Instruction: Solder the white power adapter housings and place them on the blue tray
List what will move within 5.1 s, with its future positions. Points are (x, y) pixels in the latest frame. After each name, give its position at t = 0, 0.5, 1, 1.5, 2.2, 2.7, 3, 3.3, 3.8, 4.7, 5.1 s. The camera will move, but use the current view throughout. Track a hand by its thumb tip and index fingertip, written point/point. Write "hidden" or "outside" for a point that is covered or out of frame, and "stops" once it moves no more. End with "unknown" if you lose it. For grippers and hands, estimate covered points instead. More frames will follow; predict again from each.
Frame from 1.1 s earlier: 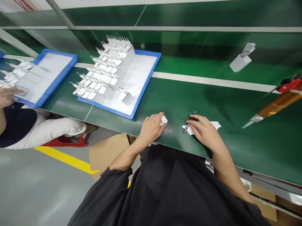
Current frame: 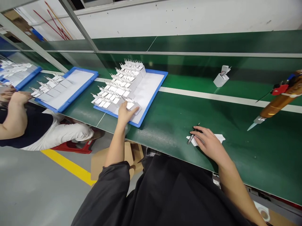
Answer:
white power adapter: (129, 104) (138, 84) (145, 66) (142, 66) (145, 68) stops
white power adapter: (134, 107) (143, 86) (149, 68) (147, 68) (150, 70) stops
white power adapter: (221, 79) (221, 79) (221, 79) (221, 79) (204, 63) (172, 120) (170, 123) (170, 124) (171, 125) (171, 125) (173, 127)
gold dispensing gun: (277, 104) (277, 104) (277, 104) (277, 104) (277, 104) (256, 85) (220, 78) (203, 77) (200, 85) (200, 86) (198, 88)
left hand: (137, 106)/(131, 102) (146, 85)/(140, 82) (152, 71)/(141, 65) (148, 72)/(140, 58) (191, 79)/(188, 69) (168, 129)/(169, 116) (173, 133)/(170, 114) (173, 129)/(169, 123) (175, 130)/(170, 122) (174, 130)/(170, 122) (178, 131)/(174, 124)
right hand: (195, 138)/(191, 133) (193, 138)/(189, 133) (192, 136)/(185, 133) (192, 137)/(184, 133) (252, 123)/(282, 113) (234, 93)/(239, 89) (205, 86)/(210, 84) (180, 85)/(189, 83) (169, 98)/(182, 92) (170, 101)/(182, 91) (167, 103)/(182, 92)

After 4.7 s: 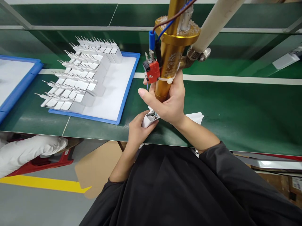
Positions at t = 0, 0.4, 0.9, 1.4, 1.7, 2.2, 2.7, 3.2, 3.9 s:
white power adapter: (151, 119) (153, 120) (153, 122) (150, 117) (146, 124) (145, 120) (146, 115) (150, 117) (145, 117)
gold dispensing gun: hidden hidden hidden hidden hidden (162, 79) hidden hidden (182, 62)
left hand: (156, 121)/(151, 113) (160, 121)/(155, 115) (165, 121)/(156, 115) (159, 120)/(153, 112) (152, 125)/(148, 118) (151, 125)/(147, 117) (151, 117)/(148, 110) (151, 121)/(150, 113) (140, 113)/(141, 110)
right hand: (140, 91)/(153, 77) (136, 96)/(153, 78) (142, 96)/(155, 82) (155, 90)/(157, 73) (151, 78)/(166, 62) (153, 77)/(166, 64) (154, 77)/(167, 62) (154, 71)/(165, 62) (155, 72)/(165, 59)

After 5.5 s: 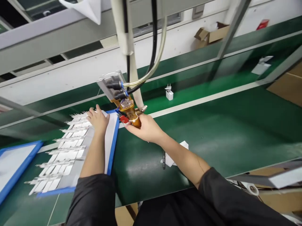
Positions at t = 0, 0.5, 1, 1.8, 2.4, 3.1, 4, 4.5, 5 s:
white power adapter: (169, 94) (158, 96) (147, 97) (138, 171) (138, 173) (138, 175) (145, 171) (144, 171) (146, 169)
gold dispensing gun: (130, 113) (158, 97) (159, 97) (135, 116) (130, 135) (130, 134) (126, 143) (127, 144) (125, 147)
right hand: (127, 126)/(136, 127) (157, 106)/(160, 110) (156, 109)/(160, 112) (128, 126)/(131, 121) (114, 160)/(122, 145) (120, 155)/(123, 145) (113, 170)/(121, 152) (119, 166)/(124, 155) (116, 173)/(121, 154)

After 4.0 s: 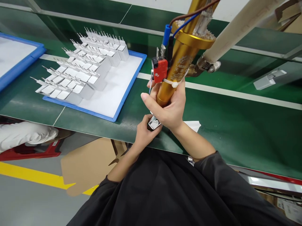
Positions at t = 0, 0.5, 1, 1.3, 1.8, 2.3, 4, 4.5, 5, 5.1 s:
white power adapter: (154, 122) (155, 122) (156, 122) (146, 118) (142, 118) (142, 114) (135, 103) stops
white power adapter: (265, 82) (265, 82) (265, 82) (265, 82) (265, 82) (265, 82) (265, 82) (265, 82) (286, 30) hidden
gold dispensing gun: (176, 71) (176, 74) (178, 72) (181, 66) (185, 64) (185, 63) hidden (236, 51) (231, 54) (232, 53)
left hand: (160, 126)/(155, 119) (163, 124)/(155, 117) (163, 124)/(156, 115) (151, 122)/(145, 114) (146, 124)/(142, 116) (146, 115)/(143, 108) (139, 107)/(132, 95) (191, 78)/(191, 54) (199, 68)/(198, 55) (194, 69)/(195, 50)
right hand: (144, 96)/(158, 83) (149, 97)/(160, 88) (149, 100)/(159, 84) (161, 84)/(164, 73) (164, 73)/(174, 66) (165, 73)/(173, 63) unknown

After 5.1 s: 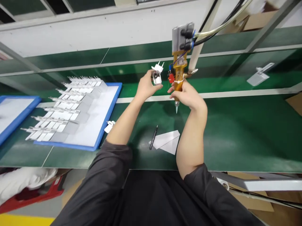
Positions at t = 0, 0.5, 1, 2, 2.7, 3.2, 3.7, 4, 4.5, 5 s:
white power adapter: (157, 75) (123, 150) (123, 147) (110, 154) (114, 153) (115, 154) (117, 155) (119, 149) (114, 143) (118, 141)
gold dispensing gun: (179, 72) (148, 82) (112, 107) (112, 111) (107, 115) (108, 117) (104, 120) (106, 114) (113, 108) (123, 98)
left hand: (160, 88)/(156, 74) (134, 154)/(125, 136) (138, 145)/(133, 142) (132, 150)/(127, 141) (133, 149)/(130, 143) (139, 148)/(133, 144) (141, 148)/(134, 144) (139, 146)/(135, 138) (131, 147)/(122, 135) (137, 140)/(129, 125)
right hand: (172, 95)/(171, 88) (143, 100)/(142, 89) (92, 132)/(108, 116) (98, 134)/(109, 124) (91, 142)/(103, 129) (98, 139)/(105, 133) (90, 144)/(99, 130) (92, 140)/(106, 123) (103, 124)/(113, 110) (114, 110)/(120, 101)

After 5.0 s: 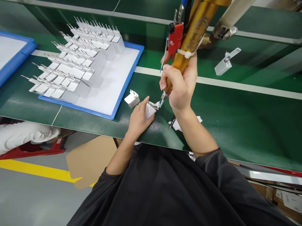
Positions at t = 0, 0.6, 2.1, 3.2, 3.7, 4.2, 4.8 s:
white power adapter: (132, 99) (132, 99) (132, 99) (132, 99) (132, 99) (119, 76) (107, 55)
white power adapter: (151, 109) (132, 120) (133, 121) (132, 125) (143, 111) (128, 87) (112, 60)
left hand: (154, 115)/(149, 97) (135, 128)/(125, 117) (141, 129)/(131, 113) (136, 127)/(136, 120) (146, 115)/(142, 104) unknown
right hand: (165, 65)/(174, 54) (164, 65)/(176, 54) (167, 66)/(177, 54) (166, 66)/(175, 60) (170, 59)/(174, 53) (165, 69)/(174, 56) (165, 68)/(173, 61)

